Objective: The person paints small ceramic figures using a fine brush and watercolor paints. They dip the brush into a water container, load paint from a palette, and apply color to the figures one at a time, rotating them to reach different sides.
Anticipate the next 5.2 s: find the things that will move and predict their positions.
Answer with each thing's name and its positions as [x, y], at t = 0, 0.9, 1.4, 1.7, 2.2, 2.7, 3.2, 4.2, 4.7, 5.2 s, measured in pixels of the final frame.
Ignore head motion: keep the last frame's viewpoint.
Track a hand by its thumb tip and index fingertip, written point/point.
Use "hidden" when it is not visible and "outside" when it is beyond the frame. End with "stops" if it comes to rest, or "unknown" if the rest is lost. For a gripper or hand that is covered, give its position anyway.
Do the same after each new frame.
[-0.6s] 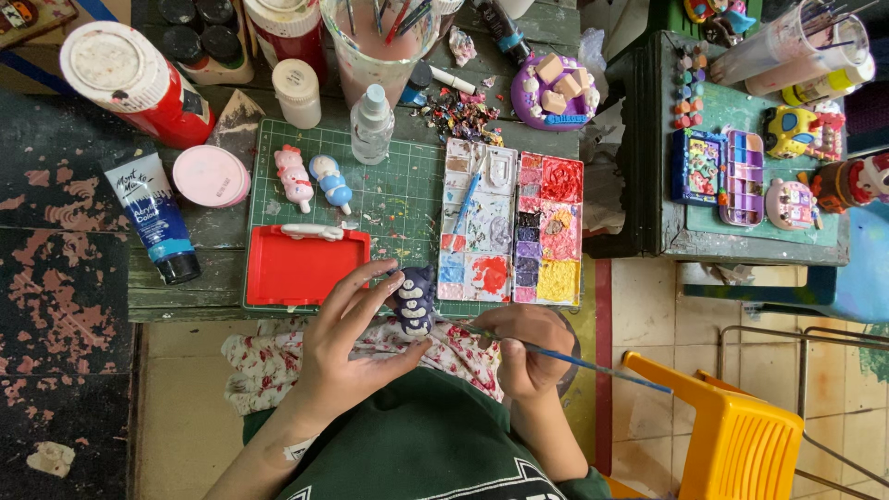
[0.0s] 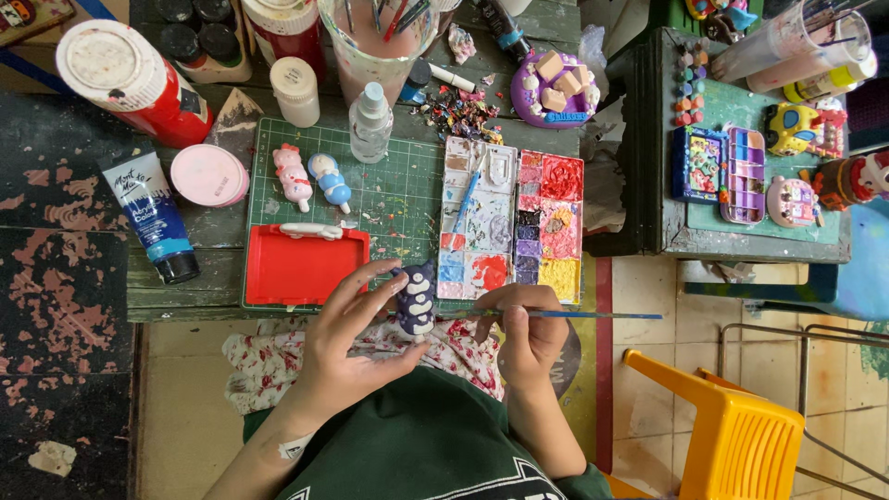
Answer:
dark purple ceramic figure with white patches: [415, 300] [420, 311] [425, 321] [422, 317] [424, 310] [424, 311] [426, 312] [415, 306] stops
long blue fine paintbrush: [550, 314] [559, 316] [554, 306] [559, 366] [552, 377] [551, 376] [562, 360] [555, 381] [553, 389] [550, 393]
left hand: [421, 344]/[401, 277] [422, 362]/[410, 281] [418, 377]/[413, 286] [419, 371]/[410, 279] [427, 354]/[412, 280] stops
right hand: [518, 306]/[509, 302] [527, 309]/[520, 309] [533, 308]/[521, 304] [520, 349]/[513, 339] [509, 345]/[499, 344] [512, 351]/[500, 338] [521, 346]/[509, 344] [515, 358]/[502, 350] [511, 367]/[498, 360] [509, 369]/[499, 357]

